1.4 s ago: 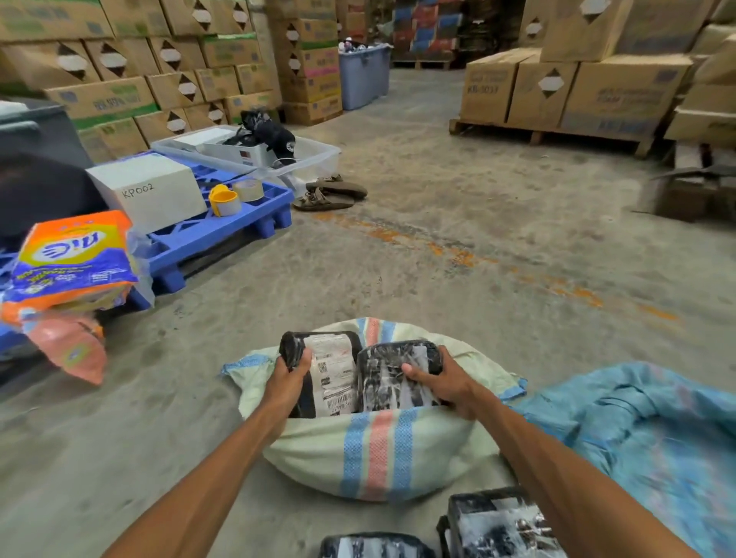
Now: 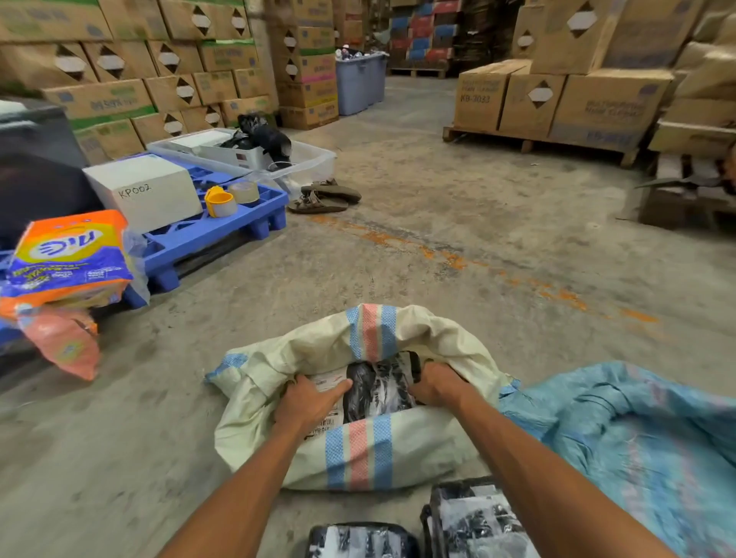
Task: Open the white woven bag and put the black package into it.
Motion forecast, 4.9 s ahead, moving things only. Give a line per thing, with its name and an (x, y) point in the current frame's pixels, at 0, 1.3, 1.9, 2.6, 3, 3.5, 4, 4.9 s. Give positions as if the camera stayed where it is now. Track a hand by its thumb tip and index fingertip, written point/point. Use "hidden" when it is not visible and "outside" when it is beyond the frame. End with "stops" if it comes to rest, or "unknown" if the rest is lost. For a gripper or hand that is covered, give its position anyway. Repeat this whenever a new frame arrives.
white woven bag with stripes: (362, 431) (362, 431) (362, 431) (362, 431) (348, 402) (346, 438) (344, 414) (344, 414)
black package with white label: (331, 400) (285, 389) (304, 409) (307, 403) (280, 420) stops
black taped flat package: (385, 385) (416, 379) (424, 395) (420, 388) (405, 386) stops
black package with orange sticker: (362, 543) (362, 543) (362, 543) (362, 543) (362, 543) (362, 543) (353, 552) (333, 489)
black taped flat package: (485, 523) (485, 523) (485, 523) (485, 523) (485, 523) (485, 523) (501, 528) (490, 475)
left hand: (353, 373)/(304, 381) (328, 381)/(264, 371) (350, 399)/(282, 392) (343, 386)/(295, 375) (275, 435)/(300, 344) (299, 414)/(288, 373) outside (348, 526)/(314, 503)
right hand: (410, 382)/(424, 383) (424, 374)/(437, 362) (426, 384)/(438, 372) (425, 394)/(443, 368) (438, 387)/(425, 339) (453, 376)/(446, 329) outside/(580, 556) (487, 511)/(514, 488)

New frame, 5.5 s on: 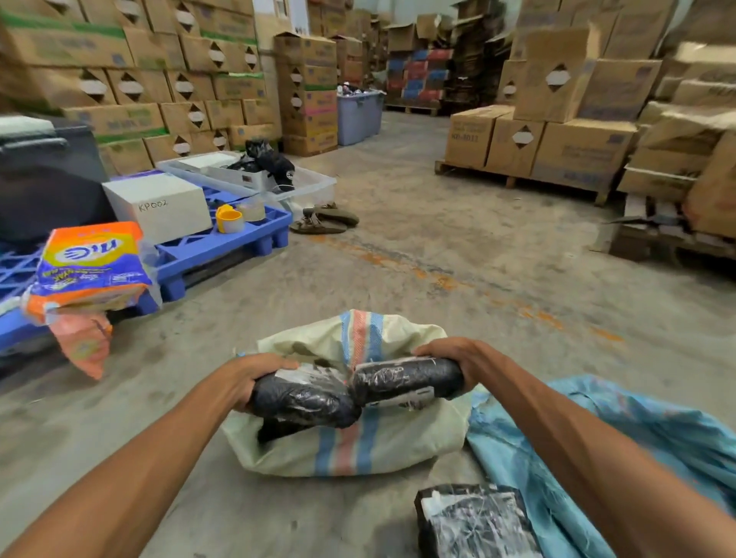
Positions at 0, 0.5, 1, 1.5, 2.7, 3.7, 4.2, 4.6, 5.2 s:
white woven bag with stripes: (351, 431) (351, 431) (351, 431) (351, 431) (359, 421) (359, 411) stops
black package with orange sticker: (302, 396) (313, 390) (315, 382) (308, 365) (313, 370) stops
black taped flat package: (406, 381) (396, 375) (398, 381) (385, 365) (396, 392) (396, 392) hidden hidden hidden
small round black package: outside outside outside outside outside (336, 514) (295, 382) (325, 388) (328, 406)
black taped flat package: (477, 523) (477, 523) (477, 523) (477, 523) (477, 523) (444, 511) (414, 376) (395, 367) (381, 347)
left hand: (303, 374)/(297, 383) (308, 360)/(307, 366) (308, 353)/(308, 360) (298, 336)/(290, 340) (333, 481)/(312, 447) outside/(325, 481) (320, 401)/(292, 364) (340, 409)/(318, 402) (329, 412)/(323, 410)
right hand: (411, 360)/(424, 377) (402, 362)/(407, 372) (406, 356)/(407, 365) (400, 344)/(406, 355) (452, 448)/(454, 397) outside/(473, 488) (407, 378)/(424, 378) (392, 345)/(395, 359) (386, 324)/(401, 340)

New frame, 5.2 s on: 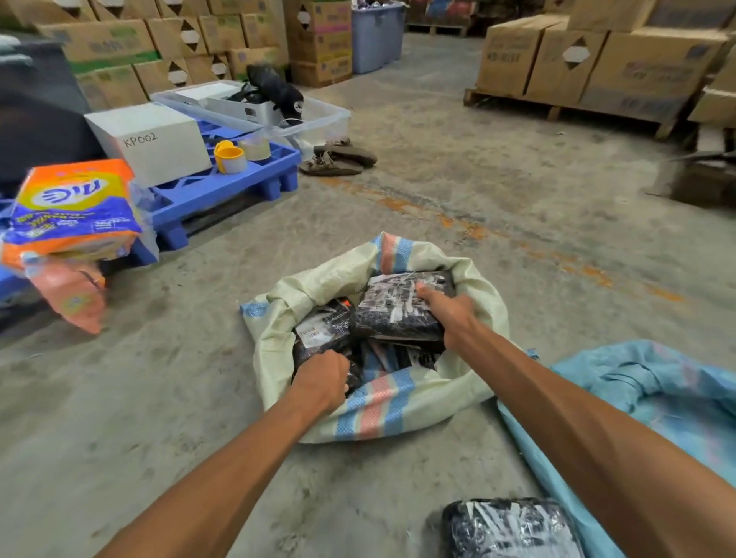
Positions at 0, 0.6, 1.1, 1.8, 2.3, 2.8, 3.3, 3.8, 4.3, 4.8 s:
white woven bag with stripes: (379, 374) (379, 374) (378, 385) (373, 394) stops
small round black package: (343, 374) (341, 390) (338, 388) stops
black taped flat package: (403, 305) (405, 313) (410, 321) (415, 327) stops
black taped flat package: (512, 530) (512, 530) (512, 530) (491, 519) (491, 530) (453, 421) (342, 336) (353, 324) (318, 305) (316, 307)
black cylindrical package with white label: outside outside outside outside outside outside (493, 369) (456, 334) (412, 295) (374, 329)
left hand: (344, 382)/(337, 379) (313, 455)/(329, 435) (363, 405)/(352, 410) outside/(485, 494) outside/(483, 539) (517, 502)/(455, 433) (352, 344)/(332, 348) (346, 316)/(339, 324) (306, 287)/(282, 311) (300, 294)/(265, 308)
right hand: (412, 282)/(427, 299) (423, 293)/(460, 303) (443, 313)/(460, 293) outside outside outside (502, 435)/(529, 333) (445, 356)/(476, 300) (391, 300)/(421, 262) (350, 328)/(383, 297)

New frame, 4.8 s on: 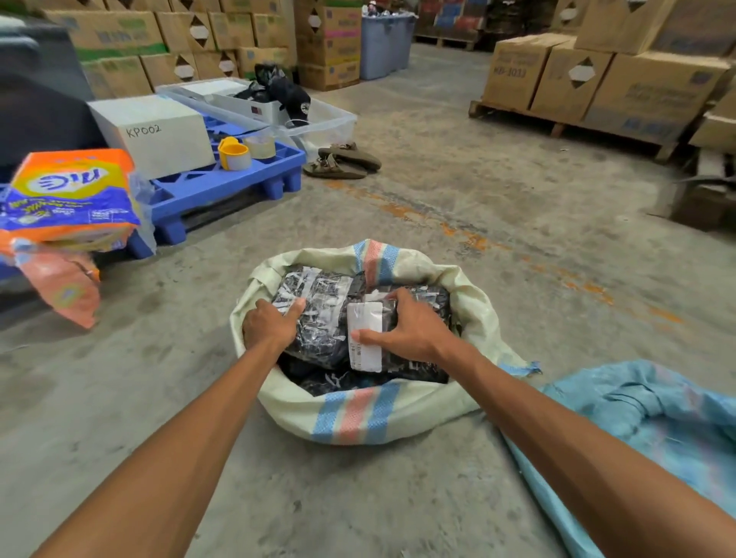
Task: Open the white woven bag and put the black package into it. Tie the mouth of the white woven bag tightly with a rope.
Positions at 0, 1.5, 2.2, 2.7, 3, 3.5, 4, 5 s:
white woven bag with stripes: (368, 385) (368, 385) (368, 385) (368, 385) (368, 385) (368, 385) (370, 385) (379, 368)
black taped flat package: (316, 311) (314, 346) stops
black cylindrical package with white label: (377, 336) (371, 387) stops
black cylindrical package with white label: outside outside outside (466, 373) (406, 311) (376, 317) (400, 320) (400, 320)
small round black package: outside outside outside (316, 321) (328, 286) (318, 289) stops
left hand: (301, 296)/(264, 308) (350, 529)/(349, 441) outside (333, 346)/(291, 274) (345, 302)/(307, 258) (339, 309)/(305, 254) (226, 307)/(240, 316) (253, 289)/(226, 286)
right hand: (354, 335)/(387, 303) (441, 542)/(403, 470) outside (443, 349)/(492, 309) (381, 289)/(409, 277) (360, 291)/(408, 260) (472, 309)/(481, 320) (489, 303)/(496, 307)

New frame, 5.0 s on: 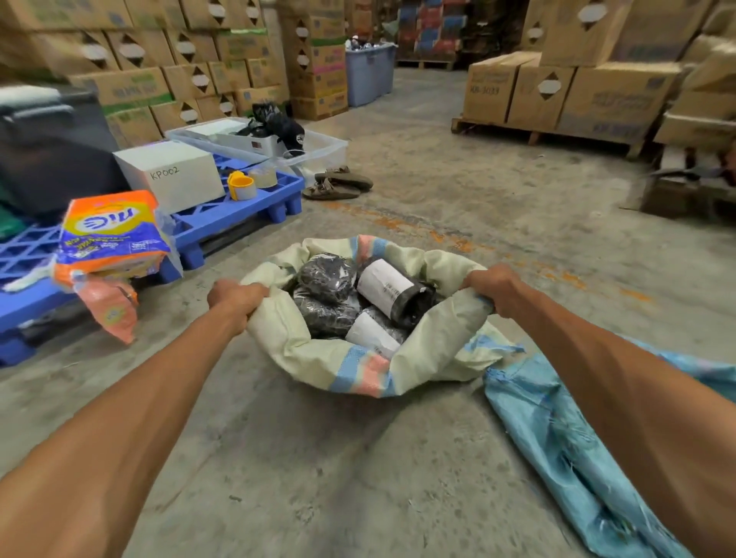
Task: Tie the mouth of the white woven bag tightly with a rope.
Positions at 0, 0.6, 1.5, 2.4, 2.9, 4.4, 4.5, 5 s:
white woven bag with stripes: (374, 339) (363, 367) (383, 371) (413, 405) (448, 378) hidden hidden hidden
left hand: (271, 292)/(249, 292) (236, 311)/(229, 309) (200, 247)/(179, 241) (198, 223)/(183, 221) (189, 159)/(184, 146) outside outside outside
right hand: (463, 289)/(470, 292) (464, 256)/(481, 279) (529, 259)/(557, 252) (585, 241)/(597, 239) (631, 91)/(598, 124) outside outside outside

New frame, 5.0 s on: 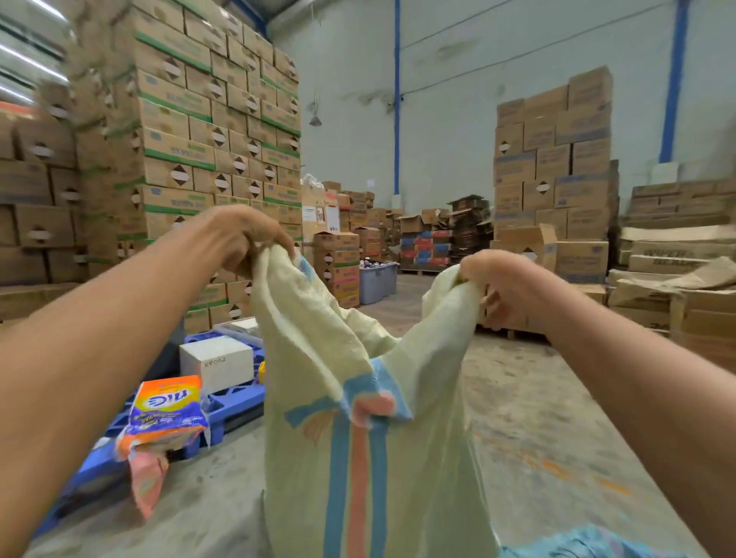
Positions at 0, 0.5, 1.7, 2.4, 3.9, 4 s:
white woven bag with stripes: (368, 420) (380, 338) (383, 296) (377, 345) (366, 318) (361, 328)
left hand: (293, 269)/(283, 267) (316, 181)/(319, 172) (370, 153)/(369, 152) (358, 213)/(348, 215) (372, 235)/(366, 239) (354, 230)/(357, 235)
right hand: (463, 279)/(462, 295) (446, 200)/(443, 192) (418, 133)/(399, 118) (433, 245)/(440, 260) (404, 161)/(412, 164) (407, 177)/(414, 160)

